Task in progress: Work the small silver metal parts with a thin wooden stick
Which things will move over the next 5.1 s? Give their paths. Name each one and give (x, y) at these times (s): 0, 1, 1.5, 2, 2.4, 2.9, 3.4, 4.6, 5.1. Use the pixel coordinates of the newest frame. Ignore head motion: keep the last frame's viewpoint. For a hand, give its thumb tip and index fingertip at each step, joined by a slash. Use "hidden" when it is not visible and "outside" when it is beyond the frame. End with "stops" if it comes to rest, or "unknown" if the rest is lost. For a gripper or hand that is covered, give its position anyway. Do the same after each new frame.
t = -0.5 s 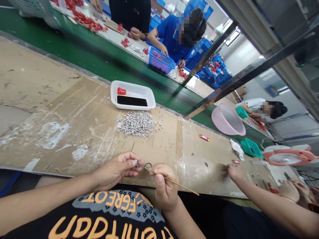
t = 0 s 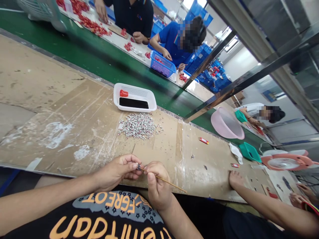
thin wooden stick: (163, 180) (160, 181) (159, 183) (159, 185) (163, 173) (161, 172) (164, 186) (161, 172) (167, 185)
small grey metal part: (139, 167) (138, 167) (137, 169) (137, 169) (136, 169) (137, 170) (138, 174) stops
left hand: (139, 165)/(140, 165) (138, 165)/(138, 165) (137, 165)/(138, 166) (137, 166)/(137, 167) (137, 165)/(137, 165) (138, 167)/(138, 167) (140, 171)/(139, 172) stops
right hand: (150, 176)/(145, 174) (147, 176)/(142, 176) (146, 179)/(141, 179) (145, 181)/(140, 180) (159, 172)/(156, 174) (155, 170)/(152, 171) (152, 182)/(146, 183) (155, 170)/(152, 172) (154, 182)/(149, 182)

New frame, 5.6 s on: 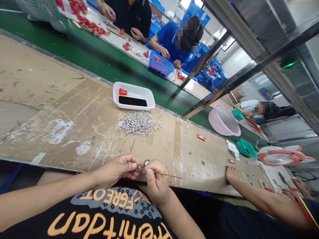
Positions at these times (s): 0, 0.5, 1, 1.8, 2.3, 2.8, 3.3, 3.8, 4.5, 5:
thin wooden stick: (161, 173) (160, 175) (160, 176) (191, 161) (194, 157) (169, 179) (159, 182) (159, 181) (180, 155) (201, 168)
small grey metal part: (137, 168) (136, 166) (136, 165) (140, 163) (142, 164) (143, 163) (143, 165) (141, 164) (142, 165) (145, 166)
small grey metal part: (190, 153) (190, 153) (190, 153) (190, 153) (191, 152) (154, 165) (145, 166) (143, 166) (176, 147) (173, 148)
left hand: (138, 166)/(138, 166) (138, 163)/(137, 165) (137, 162)/(137, 163) (142, 162)/(140, 159) (144, 164)/(142, 159) (143, 161)/(144, 160) (143, 164)/(143, 162) (141, 163)/(141, 162) (144, 168)/(139, 161) (147, 169)/(142, 161)
right hand: (149, 171)/(144, 173) (148, 172)/(144, 175) (149, 174)/(144, 175) (194, 154)/(191, 151) (193, 154)/(192, 155) (156, 167)/(156, 166) (147, 169)/(149, 169) (147, 168)/(149, 168) (181, 150)/(181, 150) (204, 165)/(203, 162)

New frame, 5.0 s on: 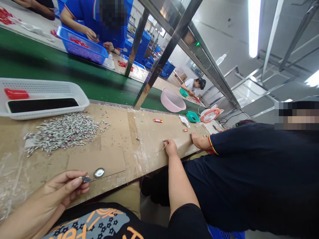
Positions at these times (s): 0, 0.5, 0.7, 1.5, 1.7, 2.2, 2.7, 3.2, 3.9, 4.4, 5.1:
thin wooden stick: (164, 147) (149, 147) (142, 147) (98, 147) (97, 146) (102, 153) (104, 180) (97, 185) (90, 188) stops
small grey metal part: (86, 179) (82, 181) (83, 180) (61, 180) (60, 180) (61, 182) (59, 183) (57, 185) (56, 186) (59, 186) (59, 189)
small grey metal part: (164, 142) (164, 140) (156, 140) (137, 139) stops
tiny silver pin: hidden hidden hidden hidden hidden (87, 150) (75, 179) (68, 182) (66, 182) (68, 183) hidden
left hand: (85, 183)/(83, 175) (80, 183)/(79, 177) (81, 182)/(81, 177) (60, 178)/(62, 177) (58, 178)/(62, 176) (59, 179)/(65, 177) (58, 183)/(61, 180) (56, 184)/(61, 181) (57, 187)/(64, 183) (60, 186)/(67, 184) (59, 188)/(59, 187)
right hand: (165, 143)/(165, 141) (165, 140)/(164, 141) (157, 139)/(156, 142) (90, 140)/(89, 142) (88, 140)/(89, 142) (91, 151)/(88, 150) (78, 176)/(85, 171) (72, 181)/(81, 175) (67, 183)/(78, 179) (70, 182)/(79, 179) (73, 183)/(77, 180)

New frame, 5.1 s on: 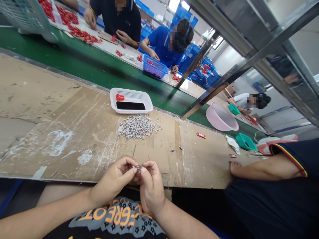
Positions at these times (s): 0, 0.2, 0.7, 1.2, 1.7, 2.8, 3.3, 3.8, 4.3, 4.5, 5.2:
thin wooden stick: (152, 178) (151, 178) (148, 182) (147, 184) (146, 182) (149, 184) (179, 162) (184, 156) (173, 159) (149, 178) (182, 160)
small grey metal part: (138, 169) (136, 169) (135, 170) (138, 169) (137, 170) (136, 172) (101, 149) (100, 146) stops
small grey metal part: (180, 149) (180, 149) (180, 149) (180, 149) (180, 149) (180, 149) (180, 149) (182, 149) (167, 149) (137, 168) (105, 151)
left hand: (138, 169)/(136, 167) (137, 166)/(134, 161) (138, 168)/(136, 162) (137, 166)/(137, 166) (137, 169)/(138, 168) (132, 170)/(132, 165) (104, 148)/(102, 147) (110, 151)/(110, 146) (136, 176)/(140, 176) (133, 167)/(135, 175) unknown
right hand: (143, 168)/(144, 167) (143, 169)/(143, 168) (138, 173)/(138, 172) (140, 173)/(138, 168) (140, 176)/(137, 173) (141, 178)/(141, 174) (180, 156)/(177, 152) (183, 151)/(183, 148) (169, 152)/(168, 152) (141, 169)/(143, 171) (179, 152)/(178, 149)

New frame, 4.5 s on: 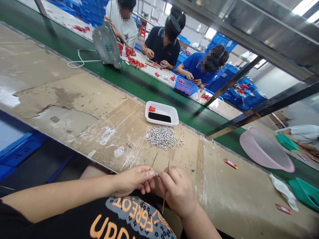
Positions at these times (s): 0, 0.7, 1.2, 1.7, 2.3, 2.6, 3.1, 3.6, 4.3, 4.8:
thin wooden stick: (165, 189) (202, 184) (193, 182) (161, 189) (183, 185) (195, 199) (185, 199) (183, 202) stops
small grey metal part: (192, 171) (192, 171) (190, 168) (157, 169) (157, 177) (158, 178) (159, 182) stops
small grey metal part: (157, 175) (133, 150) (121, 137) stops
right hand: (160, 177)/(161, 180) (200, 173)/(198, 170) (191, 170)/(189, 168) (159, 175)/(156, 173) (173, 179)/(170, 181) (180, 188)/(173, 187) (172, 190)/(165, 190) (169, 192)/(162, 193) (167, 190)/(162, 190) (167, 190)/(162, 190)

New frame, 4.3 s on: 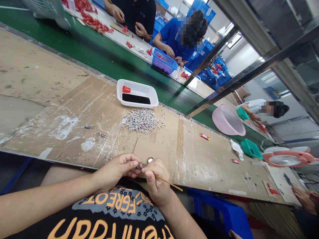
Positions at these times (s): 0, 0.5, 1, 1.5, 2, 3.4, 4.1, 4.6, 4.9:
thin wooden stick: (162, 179) (162, 178) (163, 178) (170, 170) (165, 167) (165, 180) (164, 178) (170, 144) (161, 136)
small grey metal part: (139, 166) (139, 166) (138, 166) (138, 166) (139, 168) (139, 169) (139, 167) (134, 157) (134, 154)
left hand: (140, 162)/(139, 164) (140, 163)/(139, 166) (139, 162)/(138, 165) (139, 162)/(139, 165) (141, 163)/(140, 166) (141, 164)/(140, 168) (140, 163)/(139, 165) (135, 152)/(135, 155) (133, 150)/(134, 152)
right hand: (148, 173)/(142, 174) (148, 173)/(143, 174) (149, 173)/(143, 175) (162, 165)/(158, 169) (157, 162)/(154, 166) (151, 174)/(145, 177) (150, 175)/(145, 177) (166, 134)/(164, 133) (159, 130)/(159, 129)

